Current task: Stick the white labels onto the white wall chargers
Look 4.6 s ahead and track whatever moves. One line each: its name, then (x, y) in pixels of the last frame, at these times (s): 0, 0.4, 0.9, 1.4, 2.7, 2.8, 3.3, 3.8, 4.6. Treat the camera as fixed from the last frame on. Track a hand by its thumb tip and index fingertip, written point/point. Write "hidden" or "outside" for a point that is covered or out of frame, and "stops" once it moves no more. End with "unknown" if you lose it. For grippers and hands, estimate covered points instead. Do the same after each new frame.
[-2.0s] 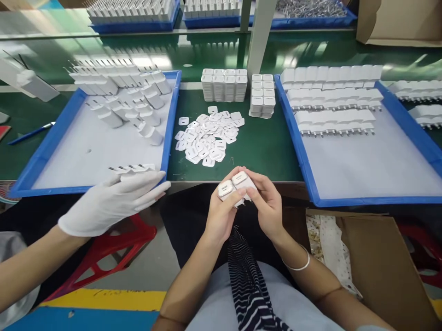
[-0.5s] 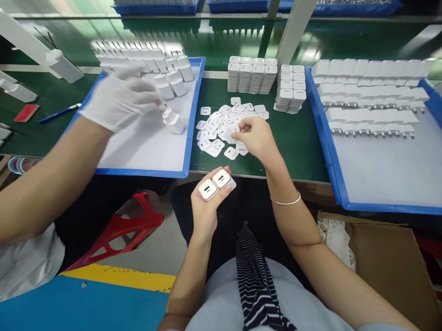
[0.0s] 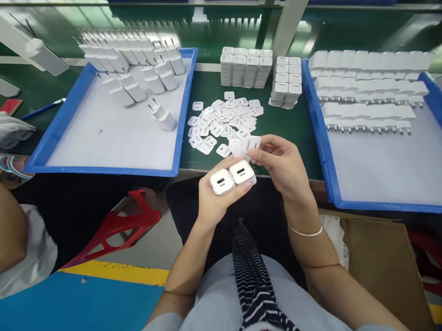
pair of white wall chargers: (232, 177) (244, 178) (251, 183) (251, 187) (254, 194) (255, 193) (248, 188) (246, 186) (247, 183)
white square label: (252, 144) (264, 154) (261, 157) (272, 176) (265, 185) (265, 184) (259, 185) (256, 185) (255, 175)
white square label: hidden hidden hidden (255, 159) (263, 168) (263, 168) (256, 165) (260, 163) (272, 180)
left hand: (253, 185)/(242, 160) (264, 185)/(256, 159) (269, 192)/(266, 164) (268, 192)/(267, 165) (262, 193)/(270, 176) (264, 193)/(271, 175) (269, 204)/(263, 173) (265, 203)/(260, 174) (262, 187)/(259, 166)
right hand: (246, 152)/(253, 149) (267, 154)/(267, 151) (271, 162)/(262, 161) (273, 182)/(274, 168) (265, 190)/(282, 171) (265, 189)/(281, 171) (270, 172)/(268, 162) (268, 160)/(265, 165) (274, 178)/(277, 168)

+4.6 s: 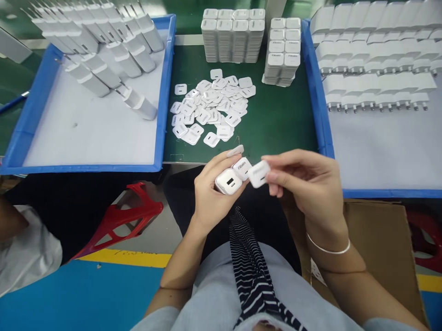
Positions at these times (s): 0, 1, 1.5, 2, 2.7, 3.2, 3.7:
pair of white wall chargers: (233, 177) (240, 184) (243, 185) (243, 188) (240, 185) hidden hidden
white square label: (242, 167) (248, 170) (251, 174) (254, 183) (250, 179) hidden hidden
white square label: (259, 174) (240, 187) (239, 188) (233, 191) (231, 187) hidden hidden
white square label: (235, 151) (246, 157) (250, 157) (250, 162) (246, 161) hidden hidden
left hand: (251, 180)/(246, 158) (253, 183)/(256, 163) (257, 186)/(258, 164) (261, 199)/(259, 170) (259, 193)/(257, 170) (133, 153)/(138, 150) (160, 151)/(143, 149)
right hand: (260, 171)/(264, 160) (242, 192)/(256, 176) (240, 191)/(257, 177) (256, 165)/(260, 155) (230, 195)/(243, 150) (258, 175)/(260, 150) (261, 173)/(259, 158)

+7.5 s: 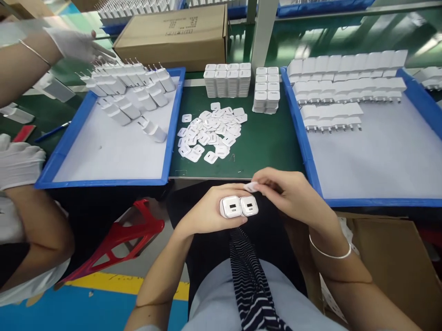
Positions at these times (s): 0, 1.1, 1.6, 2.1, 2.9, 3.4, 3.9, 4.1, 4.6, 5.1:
pair of white wall chargers: (239, 207) (236, 201) (236, 202) (236, 204) (227, 199) (222, 197) (208, 201) (209, 197) (219, 185) (231, 185)
white square label: (251, 187) (250, 193) (247, 196) (246, 197) (236, 194) (230, 193) (217, 195) (217, 191) (226, 177) (237, 174)
white square label: hidden hidden hidden hidden (222, 151) (222, 151) (222, 151) (217, 146) (242, 167) (228, 194)
left hand: (247, 221)/(258, 199) (241, 206)/(252, 184) (242, 206)/(254, 186) (240, 207)/(250, 188) (242, 206)/(243, 185) (237, 207)/(235, 184) (225, 210)/(217, 183) (226, 205)/(217, 182) (233, 188)/(222, 169) (245, 189)/(234, 167)
right hand: (255, 187)/(253, 191) (254, 195)/(250, 184) (248, 198)/(246, 188) (245, 199)/(247, 185) (241, 191)/(240, 181) (234, 181)/(235, 181) (223, 152)/(221, 147) (226, 148)/(226, 147) (243, 170)/(248, 162) (231, 198)/(236, 190)

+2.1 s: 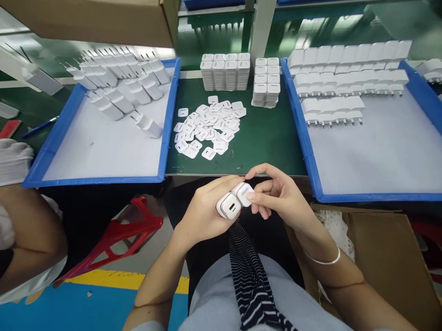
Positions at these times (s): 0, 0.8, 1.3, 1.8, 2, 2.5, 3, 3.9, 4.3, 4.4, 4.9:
pair of white wall chargers: (235, 201) (226, 197) (220, 195) (208, 198) (208, 194) (218, 183) (230, 182) (230, 186) stops
white square label: (245, 194) (235, 191) (229, 191) (215, 193) (215, 188) (224, 174) (236, 171) (236, 176) stops
white square label: hidden (220, 147) (220, 147) (221, 147) (215, 142) (241, 163) (227, 191) (225, 195) (222, 191) (220, 191) (220, 194)
left hand: (239, 205)/(249, 185) (241, 203)/(242, 182) (236, 204)/(234, 181) (224, 208)/(215, 180) (224, 202)/(215, 179) (231, 185)/(221, 165) (244, 186)/(233, 163) (242, 189)/(237, 168) (240, 185)/(237, 167) (245, 188)/(237, 167) (240, 188)/(235, 168)
right hand: (244, 196)/(247, 182) (241, 188)/(239, 178) (233, 178)/(234, 178) (221, 148)/(219, 143) (225, 144)/(224, 143) (243, 167)/(247, 158) (230, 195)/(235, 187) (225, 196)/(245, 181) (224, 194)/(246, 181) (233, 188)/(247, 181) (228, 190)/(240, 178)

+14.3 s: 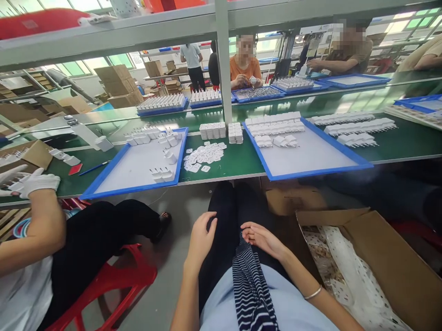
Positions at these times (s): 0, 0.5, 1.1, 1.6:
left hand: (215, 219)/(218, 215) (231, 239)/(235, 236) (223, 238)/(228, 235) (231, 241)/(234, 237)
right hand: (249, 228)/(242, 229) (250, 229)/(244, 230) (246, 230)/(241, 232) (257, 228)/(252, 230)

